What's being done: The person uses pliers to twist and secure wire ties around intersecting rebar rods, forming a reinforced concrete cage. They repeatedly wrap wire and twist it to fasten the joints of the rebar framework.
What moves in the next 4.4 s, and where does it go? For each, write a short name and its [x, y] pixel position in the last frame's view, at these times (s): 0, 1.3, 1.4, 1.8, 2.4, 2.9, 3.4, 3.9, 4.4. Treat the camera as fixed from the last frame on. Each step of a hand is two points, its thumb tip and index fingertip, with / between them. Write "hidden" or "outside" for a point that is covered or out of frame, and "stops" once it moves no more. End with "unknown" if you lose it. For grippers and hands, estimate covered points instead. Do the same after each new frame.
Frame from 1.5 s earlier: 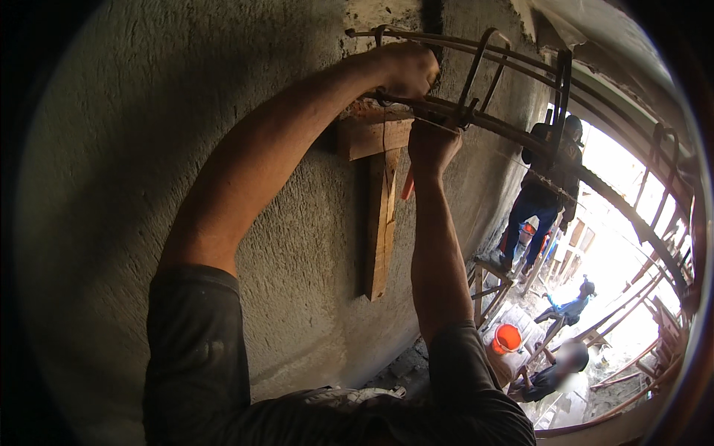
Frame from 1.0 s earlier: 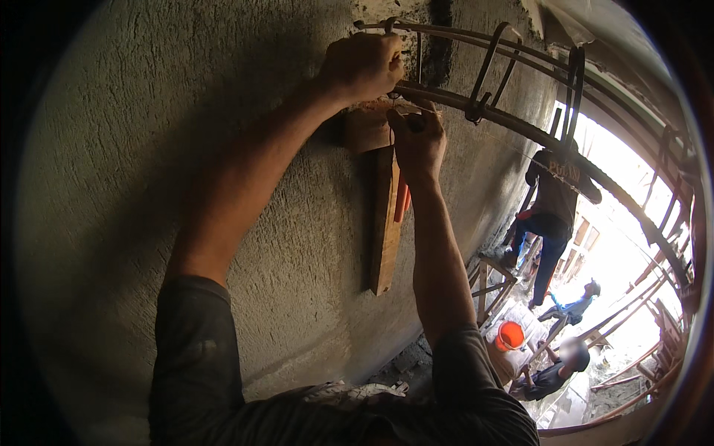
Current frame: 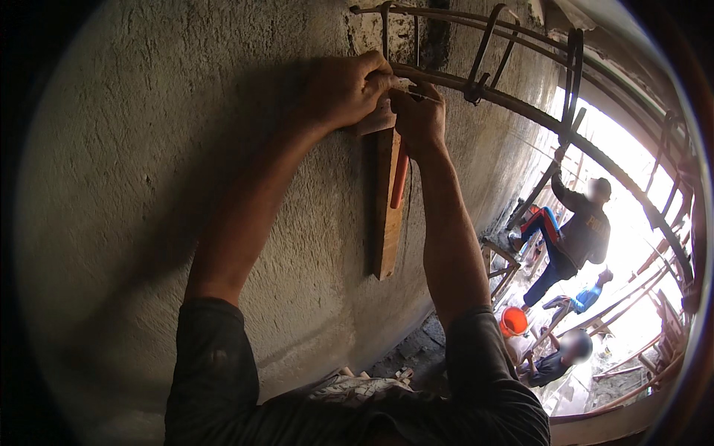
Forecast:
red-handled pliers: [400, 169] [387, 183] [387, 183] [410, 166] [402, 197] [484, 197] [423, 134] [420, 129] [414, 131]
length of thin tie wire: [406, 178] [392, 188] [397, 193] [404, 196] [419, 200] [421, 190] [434, 205] [439, 206] [396, 122]
left hand: [390, 83]/[382, 77] [388, 80]/[390, 63] [391, 79]/[393, 63] [391, 78]/[397, 60] [396, 85]/[398, 75] [386, 87]/[373, 78] [381, 96]/[371, 80] [383, 92]/[379, 82] [386, 99]/[389, 80]
right hand: [393, 92]/[396, 85] [391, 99]/[388, 100] [387, 103]/[389, 103] [410, 87]/[416, 85] [403, 120]/[401, 122] [480, 184]/[472, 186] [415, 150]/[417, 135] [416, 144]/[422, 120] [407, 143]/[411, 129]

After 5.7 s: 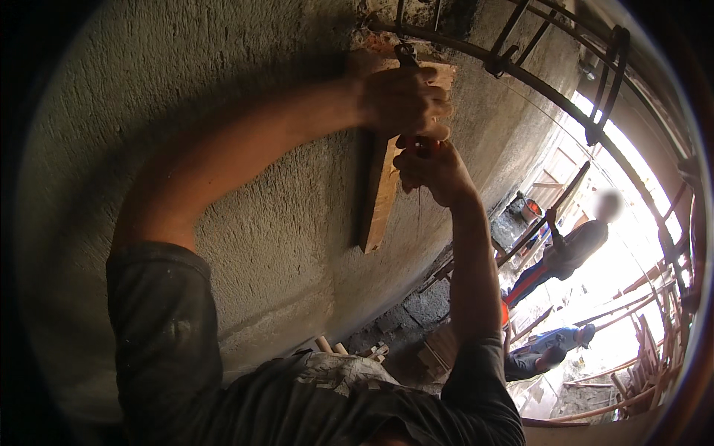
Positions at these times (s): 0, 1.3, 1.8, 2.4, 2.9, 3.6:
red-handled pliers: [418, 109] [438, 79] [430, 100] [483, 117] [495, 126] [424, 307]
length of thin tie wire: [419, 201] hidden [458, 220] hidden hidden hidden
left hand: [428, 128]/[434, 124] [463, 105]/[466, 95] [445, 134]/[451, 134] [465, 109]/[479, 117] [476, 116]/[476, 113] [420, 298]/[418, 292]
right hand: [397, 159]/[401, 152] [460, 113]/[467, 106] [426, 154]/[424, 163] [481, 133]/[496, 123] [491, 138]/[495, 131] [429, 321]/[434, 316]

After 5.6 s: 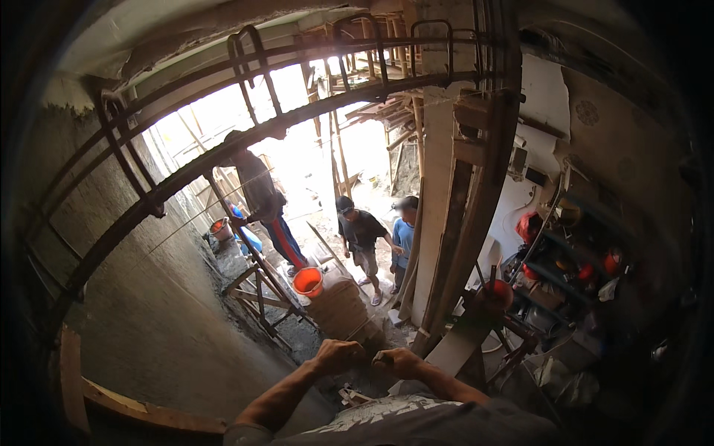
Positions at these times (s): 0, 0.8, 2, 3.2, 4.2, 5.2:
red-handled pliers: [376, 360] [446, 300] [398, 321] hidden [357, 128] [349, 136]
length of thin tie wire: hidden hidden hidden [460, 183] [365, 183] [396, 200]
left hand: [357, 356]/[360, 353] [432, 217]/[446, 170] [229, 67]/[227, 39] [244, 55]/[238, 39] [271, 38]/outside [272, 59]/[274, 61]
right hand: [375, 366]/[376, 364] [434, 305]/[435, 305] [391, 330]/[390, 329] [378, 118]/[372, 124] [277, 77]/[281, 85] [281, 76]/[293, 89]

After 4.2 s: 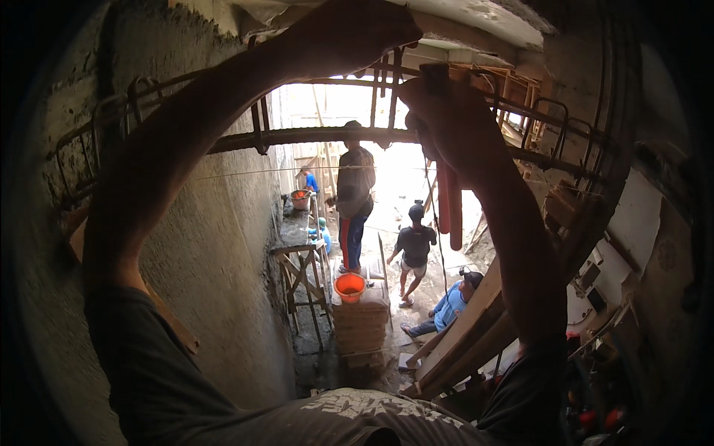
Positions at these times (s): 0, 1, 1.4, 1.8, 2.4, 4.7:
red-handled pliers: [447, 169] [437, 173] [430, 161] [433, 161] [479, 162] [545, 126]
length of thin tie wire: [433, 217] [449, 243] [465, 215] [469, 221] [511, 235] hidden
left hand: [406, 63]/[433, 33] [400, 81]/[402, 83] [381, 79]/[408, 61] [346, 63]/[335, 58] [370, 74]/[371, 59] [380, 79]/[388, 25]
right hand: [400, 97]/[402, 105] [403, 98]/[409, 113] [399, 92]/[409, 110] [397, 88]/[412, 110] [416, 92]/[417, 96] [419, 47]/[441, 46]

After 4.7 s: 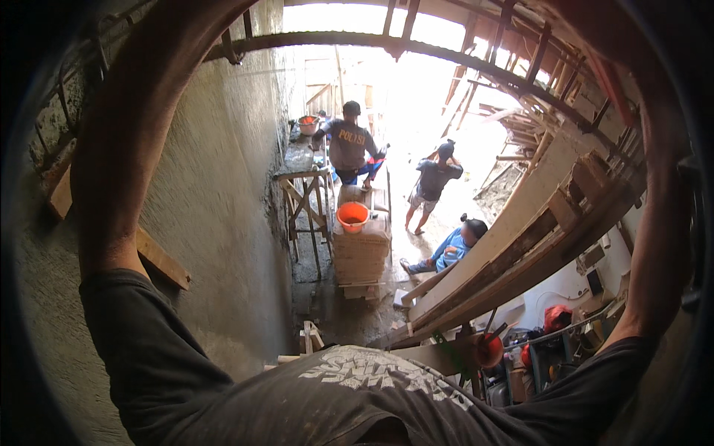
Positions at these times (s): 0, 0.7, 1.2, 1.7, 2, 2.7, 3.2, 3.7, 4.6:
red-handled pliers: [610, 81] [640, 107] [631, 136] hidden hidden hidden hidden hidden hidden

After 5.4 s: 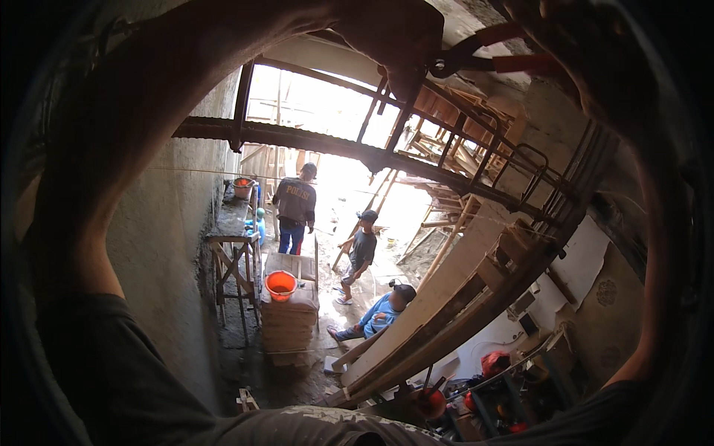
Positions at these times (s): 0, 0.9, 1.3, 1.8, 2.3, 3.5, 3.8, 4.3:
red-handled pliers: [502, 49] [440, 46] [409, 36] [412, 33] [416, 35] [410, 42] [411, 43] [406, 53]
left hand: [450, 63]/[462, 29] [473, 65]/[486, 36] [447, 51]/[459, 25] [455, 41]/[467, 15] [461, 37]/[474, 11] [452, 47]/[465, 24] [452, 53]/[466, 29] [467, 56]/[482, 33]
right hand: [550, 78]/[537, 35] [527, 31]/[545, 23] [446, 2]/outside outside outside unknown

